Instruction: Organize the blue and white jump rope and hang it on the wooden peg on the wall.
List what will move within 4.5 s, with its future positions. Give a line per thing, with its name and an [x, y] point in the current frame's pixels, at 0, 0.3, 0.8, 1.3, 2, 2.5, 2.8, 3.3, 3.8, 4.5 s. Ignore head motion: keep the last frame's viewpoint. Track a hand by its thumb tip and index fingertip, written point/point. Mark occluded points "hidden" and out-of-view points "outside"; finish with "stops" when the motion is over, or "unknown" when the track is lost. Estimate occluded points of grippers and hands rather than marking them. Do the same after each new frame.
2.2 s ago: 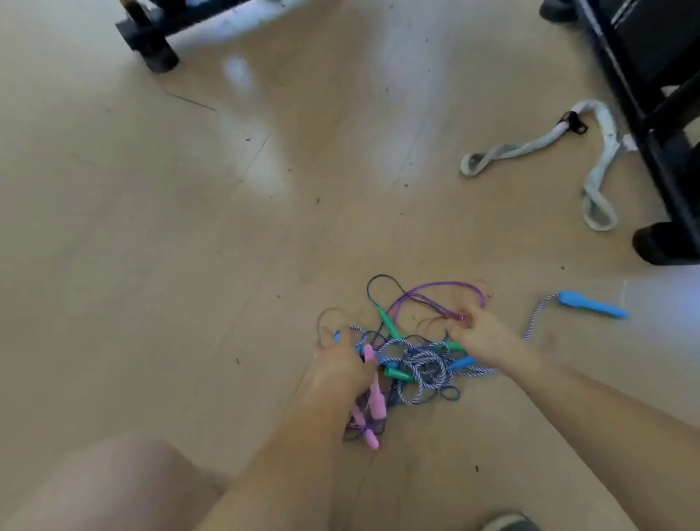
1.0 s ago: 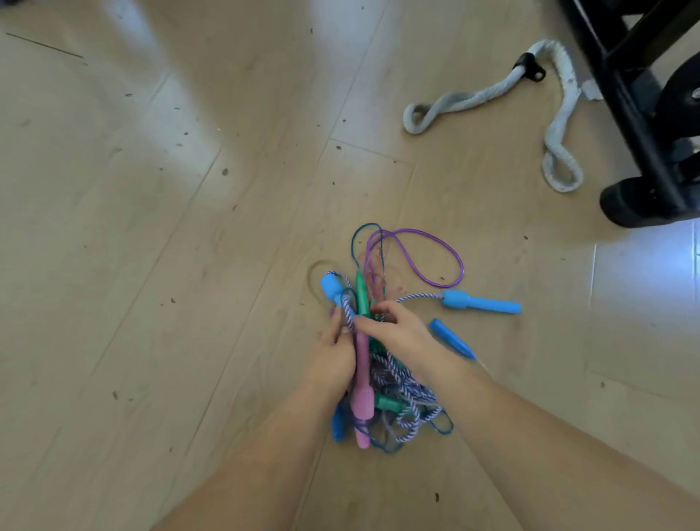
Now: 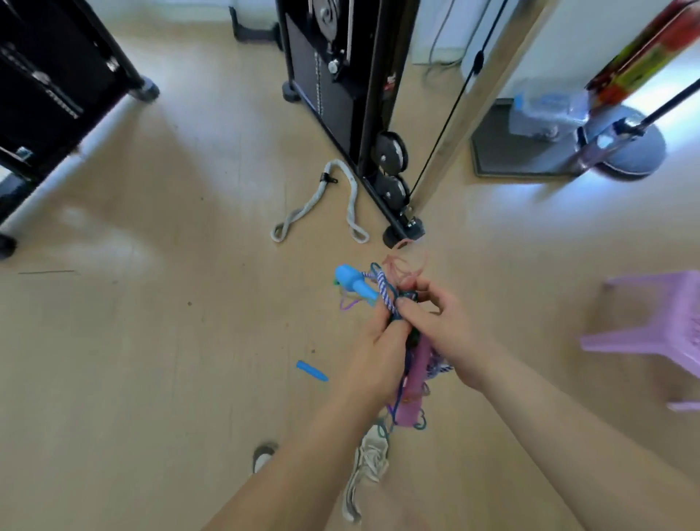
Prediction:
blue and white jump rope: [399, 307] [567, 324] outside outside outside [598, 135] [529, 197] [531, 224] [547, 208] [570, 171]
tangled bunch of colorful jump ropes: [407, 345] [550, 367] outside outside outside [583, 153] [524, 207] [505, 227] [536, 225] [543, 226]
left hand: [405, 323]/[421, 296] [578, 326]/[595, 279] outside outside outside [612, 126]/[600, 131] [542, 196]/[536, 196] [526, 229]/[514, 223] [545, 214]/[548, 222] [579, 171]/[583, 168]
right hand: [393, 303]/[395, 291] [583, 298]/[559, 278] outside outside outside [593, 125]/[604, 131] [538, 189]/[532, 195] [507, 217]/[512, 218] [521, 192]/[527, 193] [573, 159]/[563, 146]

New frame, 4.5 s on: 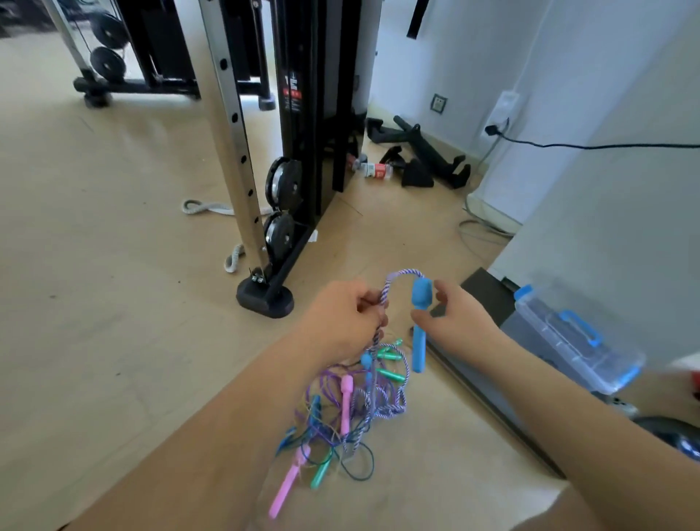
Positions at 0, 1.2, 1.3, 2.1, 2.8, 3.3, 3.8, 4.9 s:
blue and white jump rope: [385, 317] [408, 309] [418, 301] [387, 309] [390, 310] [408, 292] [410, 314] [400, 297]
left hand: [375, 310]/[387, 314] [401, 288]/[411, 294] [399, 265]/[409, 278] [382, 325]/[388, 336] [388, 354]/[397, 349] [380, 236]/[391, 240] [417, 328]/[406, 337] [396, 290]/[405, 307]
right hand: [415, 313]/[429, 292] [435, 266]/[400, 306] [428, 297]/[394, 330] [407, 254]/[395, 258] [426, 249]/[409, 262] [400, 331]/[386, 322] [434, 251]/[422, 264] [433, 253]/[404, 272]

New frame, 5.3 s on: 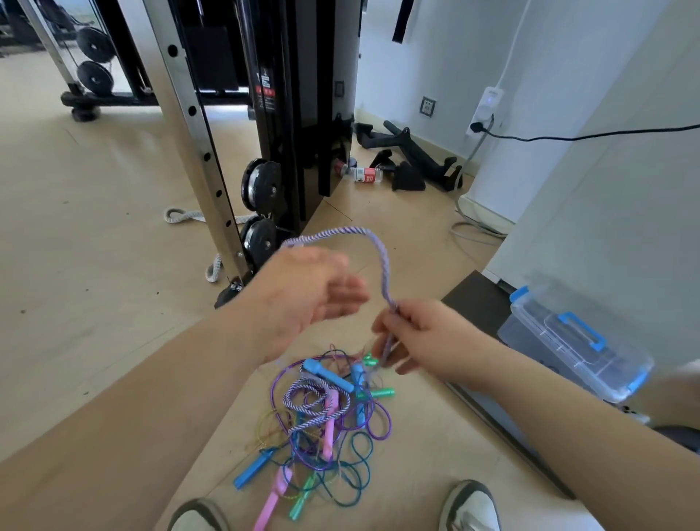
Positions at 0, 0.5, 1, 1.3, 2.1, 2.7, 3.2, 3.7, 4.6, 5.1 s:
blue and white jump rope: [386, 296] [379, 302] [371, 316] [367, 323] [359, 319] [373, 313] [407, 325] [392, 306] [388, 302] [400, 299]
left hand: [348, 272]/[358, 271] [350, 257]/[362, 270] [358, 356]/[376, 342] [372, 324]/[361, 344] [367, 294]/[350, 311] [364, 322]/[387, 296] [393, 357]/[357, 381] [355, 259]/[354, 282] [348, 258]/[352, 282] [409, 347]/[387, 358]
right hand: [387, 316]/[378, 335] [379, 313]/[363, 290] [391, 268]/[379, 286] [404, 257]/[385, 273] [392, 291]/[383, 310] [381, 288]/[375, 316] [426, 252]/[405, 265] [388, 272]/[379, 297] [380, 269]/[368, 288] [403, 272]/[388, 297]

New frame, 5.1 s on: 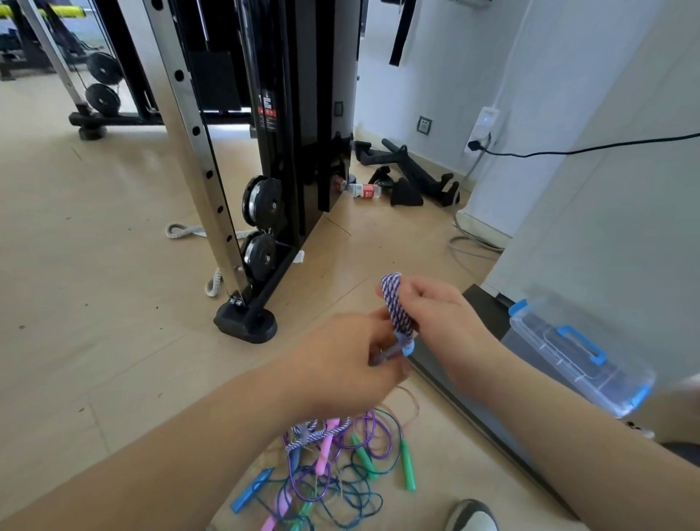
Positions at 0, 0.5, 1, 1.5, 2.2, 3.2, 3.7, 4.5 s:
blue and white jump rope: [397, 312] [377, 309] [386, 318] [401, 302] [396, 303] [387, 312] [382, 330] [397, 316]
left hand: [406, 360]/[384, 371] [347, 311]/[356, 336] [363, 277]/[360, 297] [395, 367]/[383, 391] [361, 322]/[364, 356] [367, 345]/[359, 363] [368, 295]/[345, 300] [385, 313]/[376, 324]
right hand: [400, 285]/[385, 310] [388, 281]/[353, 288] [389, 296]/[371, 321] [408, 278]/[384, 292] [410, 270]/[369, 285] [385, 282]/[364, 299] [383, 298]/[361, 330] [399, 301]/[398, 332]

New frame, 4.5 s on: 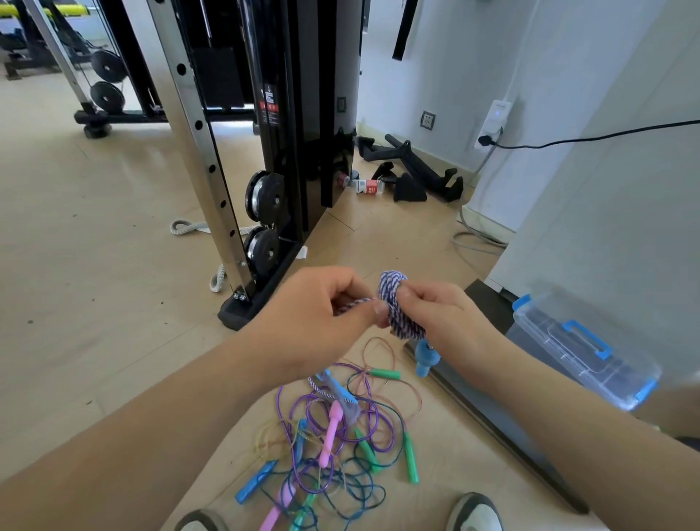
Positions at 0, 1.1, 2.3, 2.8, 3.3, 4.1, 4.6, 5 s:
blue and white jump rope: [398, 307] [402, 300] [364, 345] [380, 332] [387, 325] [391, 312] [396, 313] [378, 316]
left hand: [386, 303]/[377, 314] [365, 320]/[379, 332] [323, 247]/[338, 239] [346, 304]/[358, 316] [357, 299]/[380, 303] [364, 346]/[357, 370] [378, 288]/[374, 307] [338, 295]/[334, 336]
right hand: [401, 292]/[400, 323] [392, 287]/[378, 290] [346, 353]/[348, 357] [365, 327]/[360, 335] [378, 316]/[363, 319] [380, 288]/[369, 303] [392, 286]/[387, 322] [388, 269]/[345, 303]

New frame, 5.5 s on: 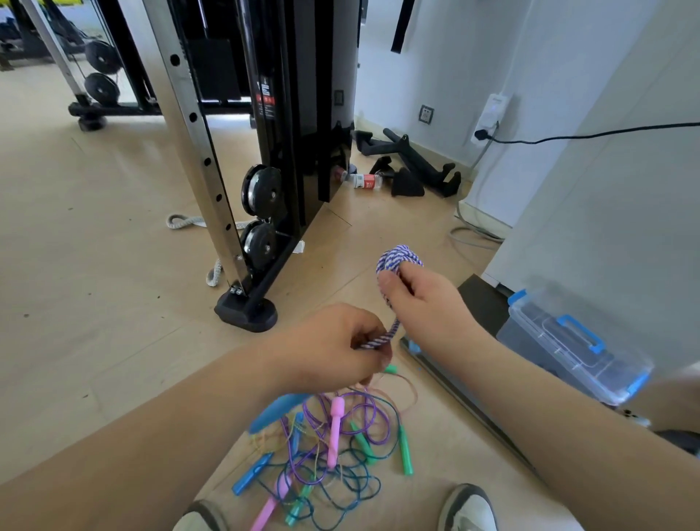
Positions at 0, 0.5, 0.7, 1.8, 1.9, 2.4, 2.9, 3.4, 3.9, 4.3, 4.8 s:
blue and white jump rope: [396, 279] [375, 317] [374, 306] [374, 343] [373, 351] [364, 350] [362, 328] [367, 294] [358, 286] [337, 273] [349, 296]
left hand: [382, 352]/[382, 359] [365, 301]/[369, 300] [365, 311]/[355, 302] [366, 346]/[370, 316] [370, 360]/[383, 311] [360, 340]/[342, 328] [361, 313]/[332, 289] [373, 286]/[357, 277] [348, 275]/[352, 250] [325, 248]/[342, 238] [339, 274]/[360, 272]
right hand: [384, 270]/[408, 299] [378, 337]/[348, 319] [358, 338]/[351, 320] [373, 357]/[377, 342] [382, 367]/[388, 355] [377, 348]/[371, 319] [371, 311]/[363, 319] [379, 295]/[355, 295] [368, 292]/[350, 300] [365, 316]/[337, 332] [349, 334]/[329, 329]

